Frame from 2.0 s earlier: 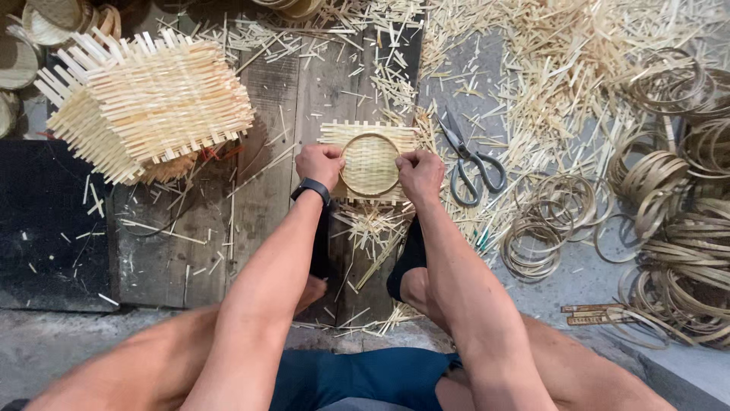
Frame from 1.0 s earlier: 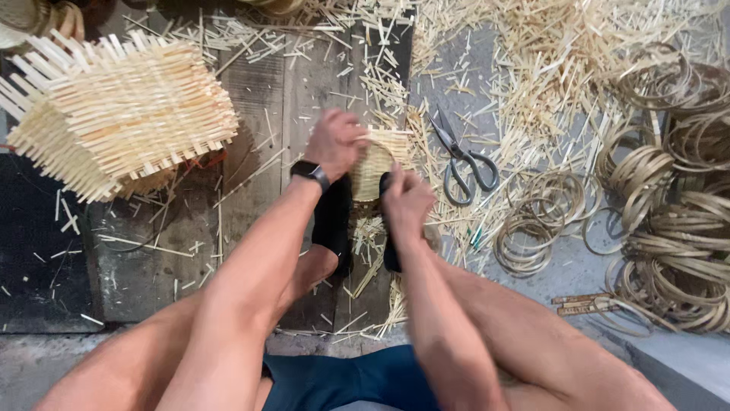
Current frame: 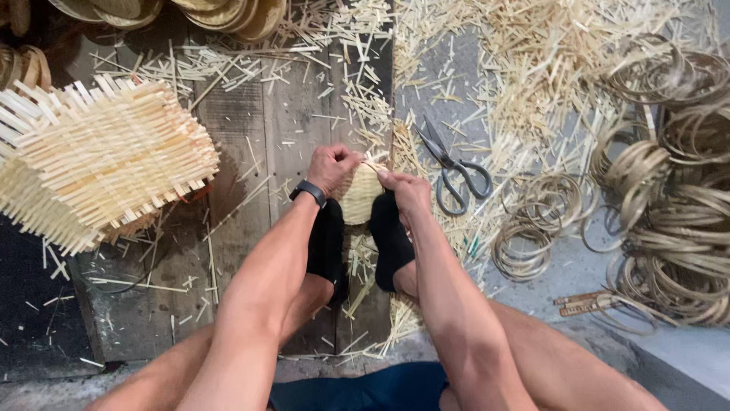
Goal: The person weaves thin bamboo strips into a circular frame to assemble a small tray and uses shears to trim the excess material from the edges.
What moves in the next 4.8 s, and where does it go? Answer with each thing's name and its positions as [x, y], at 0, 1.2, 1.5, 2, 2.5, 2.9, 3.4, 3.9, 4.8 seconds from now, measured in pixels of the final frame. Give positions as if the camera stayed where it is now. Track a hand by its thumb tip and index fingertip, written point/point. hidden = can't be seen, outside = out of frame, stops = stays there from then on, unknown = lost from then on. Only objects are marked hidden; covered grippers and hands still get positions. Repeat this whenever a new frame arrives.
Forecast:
metal shears: [452, 168] [437, 180] [426, 197] [418, 180] [418, 174] [409, 175] [410, 172] [409, 176] [414, 176]
round wooden mold with block handle: hidden [361, 167] [360, 170] [359, 173] [357, 177] [360, 178] stops
woven bamboo mat: [362, 192] [346, 143] [355, 144] [358, 146] [357, 150] [360, 155] [355, 156] [356, 155] [359, 161]
thin bamboo ring: [362, 191] [356, 169] [356, 170] [357, 172] [355, 177] stops
left hand: [359, 158]/[353, 164] [356, 187]/[361, 158] [359, 187]/[356, 154] [363, 190]/[361, 157] [367, 187]/[356, 158] [366, 190]/[352, 163] [362, 195]/[362, 167] [350, 197]/[362, 171] [357, 198]/[365, 170]
right hand: [381, 177]/[383, 179] [440, 207]/[448, 192] [420, 211]/[443, 199] [427, 189]/[445, 182] [421, 192]/[447, 173] [414, 190]/[440, 176] [414, 190]/[442, 177] [424, 182]/[441, 178] [430, 180]/[444, 176]

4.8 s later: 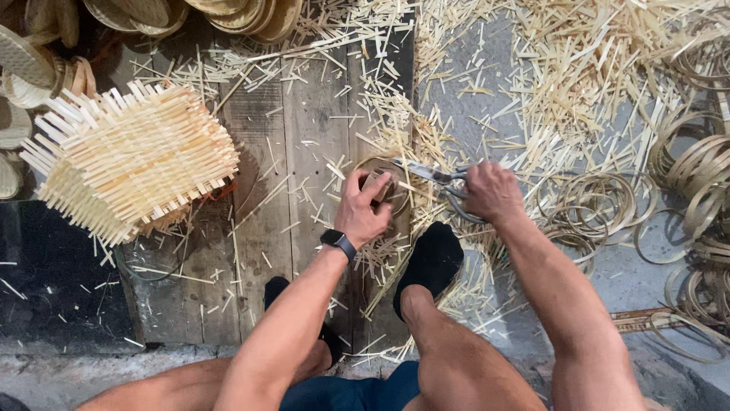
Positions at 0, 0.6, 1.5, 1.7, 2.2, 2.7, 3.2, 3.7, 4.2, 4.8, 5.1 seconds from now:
metal shears: [444, 180] [439, 179] [496, 163] stops
round wooden mold with block handle: [382, 188] [386, 190] [389, 201] [388, 203] [387, 202] [390, 203] [400, 205] [397, 198] [377, 181] stops
woven bamboo mat: [381, 167] [383, 169] [390, 177] [390, 179] [388, 179] [384, 185] [365, 199] outside hidden hidden hidden
thin bamboo ring: [380, 187] [384, 190] [389, 200] [389, 203] [387, 203] [383, 194] [365, 199] outside hidden hidden hidden
woven bamboo mat: [149, 153] [149, 153] [149, 153] [149, 153] [149, 153] [149, 153] [149, 153] [149, 153] [149, 153] [141, 144] [78, 94]
left hand: [380, 204]/[387, 176] [378, 204]/[392, 176] [373, 184]/[367, 175] [371, 185]/[363, 179] [369, 211]/[373, 211] [373, 197]/[372, 186] [349, 167]/[351, 171] [310, 112]/[325, 121] [309, 169]/[295, 138] [173, 189]/[164, 162] [84, 126]/[88, 128]
right hand: [461, 185]/[477, 180] [448, 191]/[470, 171] [419, 194]/[424, 190] [413, 191]/[416, 195] [411, 207]/[410, 212] [405, 202]/[407, 205] [413, 210]/[404, 211] [416, 204]/[400, 207] [401, 183]/[397, 179] [404, 186]/[402, 195] [411, 184]/[407, 193]

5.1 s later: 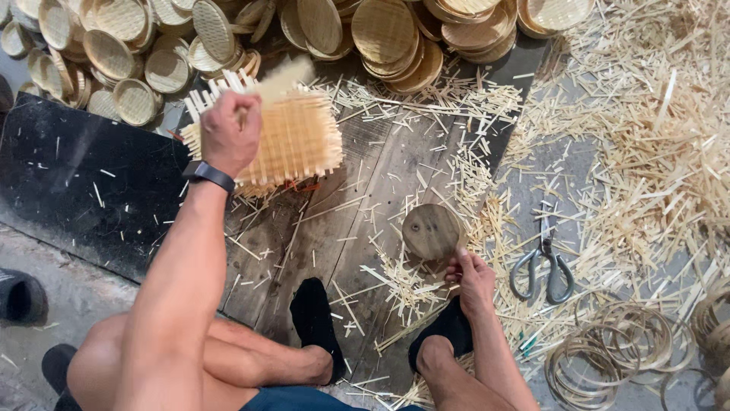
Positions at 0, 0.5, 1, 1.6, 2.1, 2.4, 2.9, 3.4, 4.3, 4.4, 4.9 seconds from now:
woven bamboo mat: [277, 85] [438, 234] [439, 233] [447, 234] [453, 229] stops
thin bamboo ring: hidden hidden hidden hidden hidden [584, 315] [471, 334] [457, 298] [440, 252] [440, 251] [454, 218]
left hand: [257, 105]/[257, 107] [421, 277]/[431, 262] [400, 227]/[398, 219] [398, 225]/[392, 209] [383, 202]/[364, 181] [451, 221]/[450, 201] [479, 191]/[474, 259] [438, 185]/[433, 238] [439, 192]/[423, 204] [439, 191]/[423, 204] [431, 189]/[429, 192]
right hand: [462, 249]/[455, 257] [461, 253]/[462, 247] [460, 254]/[465, 248] [533, 291]/[543, 292] [564, 347]/[580, 355] [585, 326]/[584, 318] [479, 265]/[486, 249] [448, 244]/[459, 224] [487, 217]/[486, 247] [488, 216]/[480, 243] [486, 227]/[484, 225]

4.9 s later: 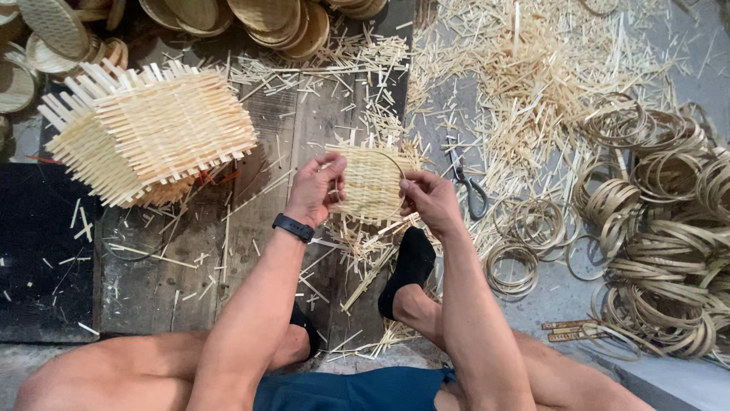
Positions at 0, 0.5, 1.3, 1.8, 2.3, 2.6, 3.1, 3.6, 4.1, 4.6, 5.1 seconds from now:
metal shears: [465, 183] [465, 183] [465, 183] [465, 183] [465, 183] [465, 183] [465, 183] [465, 183] [454, 188] [446, 205] [401, 217]
woven bamboo mat: [371, 183] [371, 183] [370, 185] [367, 186] [382, 180] [380, 187] [374, 187] [372, 188] [387, 168] [384, 147] [370, 153]
thin bamboo ring: [371, 183] [367, 190] [368, 192] [367, 194] [374, 191] [374, 195] [370, 198] [364, 190] stops
left hand: [342, 160]/[341, 164] [342, 183]/[341, 176] [342, 186]/[338, 179] [341, 184]/[339, 179] [370, 167]/[369, 163] [372, 164]/[372, 166] [372, 167]/[366, 173] [363, 171]/[362, 160] [367, 217]/[383, 205] [363, 201]/[373, 173] [364, 203]/[366, 178]
right hand: [401, 183]/[398, 182] [394, 189]/[398, 184] [394, 187]/[398, 183] [394, 191]/[397, 185] [377, 206]/[373, 223] [359, 220]/[357, 233] [390, 187]/[391, 194] [450, 165]/[454, 165] [460, 214]/[470, 211] [438, 225]/[443, 220] [395, 231]/[401, 239]

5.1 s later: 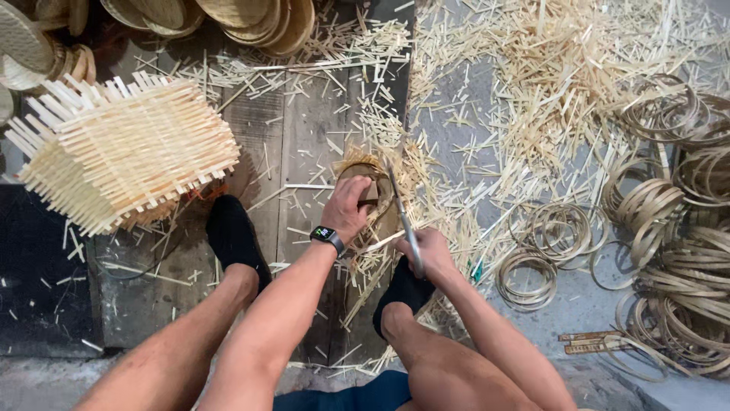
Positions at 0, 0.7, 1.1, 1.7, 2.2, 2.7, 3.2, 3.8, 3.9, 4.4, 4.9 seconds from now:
metal shears: [405, 223] [420, 207] [420, 198] [420, 193] [411, 191] [410, 189] [417, 194] [428, 195] [414, 196] [470, 187] [424, 205]
round wooden mold with block handle: [367, 191] [364, 189] [369, 192] [367, 193] [369, 200] [370, 198] [367, 203] [362, 199] [363, 199] [366, 204] [363, 207]
woven bamboo mat: [363, 163] [365, 166] [368, 168] [372, 171] [368, 176] [366, 173] [368, 176] [361, 177] [362, 178] stops
left hand: [366, 205]/[367, 179] [376, 207]/[368, 181] [370, 211]/[373, 184] [373, 210]/[368, 181] [355, 210]/[376, 189] [363, 210]/[369, 183] [360, 210]/[369, 186] [369, 211]/[367, 186] [372, 213]/[373, 190] [364, 218]/[380, 202] [359, 222]/[376, 208]
right hand: [398, 238]/[406, 245] [434, 222]/[451, 214] [435, 209]/[450, 201] [431, 214]/[454, 198] [429, 207]/[445, 198] [427, 214]/[444, 193] [429, 208]/[451, 203] [432, 210]/[456, 199] [424, 210]/[447, 196] [459, 206]/[479, 214] [436, 218]/[450, 218]

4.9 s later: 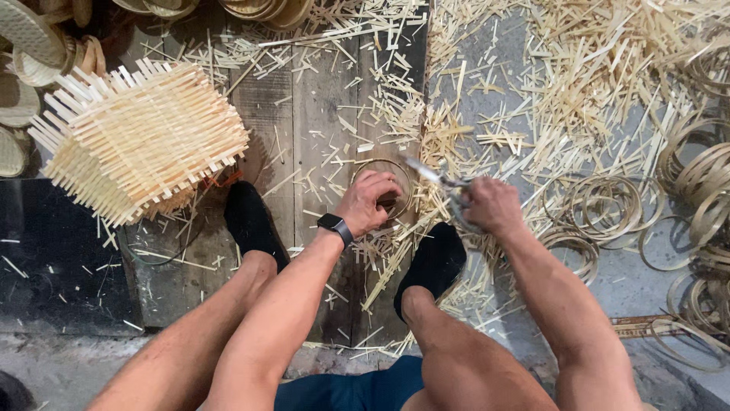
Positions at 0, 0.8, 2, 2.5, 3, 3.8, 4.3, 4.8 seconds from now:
metal shears: [449, 186] [484, 174] stops
round wooden mold with block handle: [383, 191] [395, 200] [399, 203] [413, 207] [388, 202] [378, 187] [380, 185] hidden
woven bamboo mat: [382, 166] [398, 176] hidden [327, 156] outside outside outside hidden
thin bamboo ring: [381, 188] [397, 201] hidden [327, 156] outside outside outside hidden
woven bamboo mat: [160, 130] [160, 130] [160, 130] [160, 130] [160, 130] [168, 122] [127, 75] [383, 186]
left hand: [380, 206]/[397, 191] [380, 184]/[373, 177] [393, 189]/[394, 178] [294, 115]/[312, 125] [373, 186]/[376, 193] [200, 173]/[184, 143] [127, 109]/[125, 110] [386, 244]/[385, 230]
right hand: [463, 199]/[479, 198] [417, 187]/[421, 190] [398, 213]/[398, 212] [435, 206]/[419, 210] [420, 200]/[396, 198] [401, 187]/[395, 192] [418, 181]/[418, 179] [421, 192]/[422, 191]

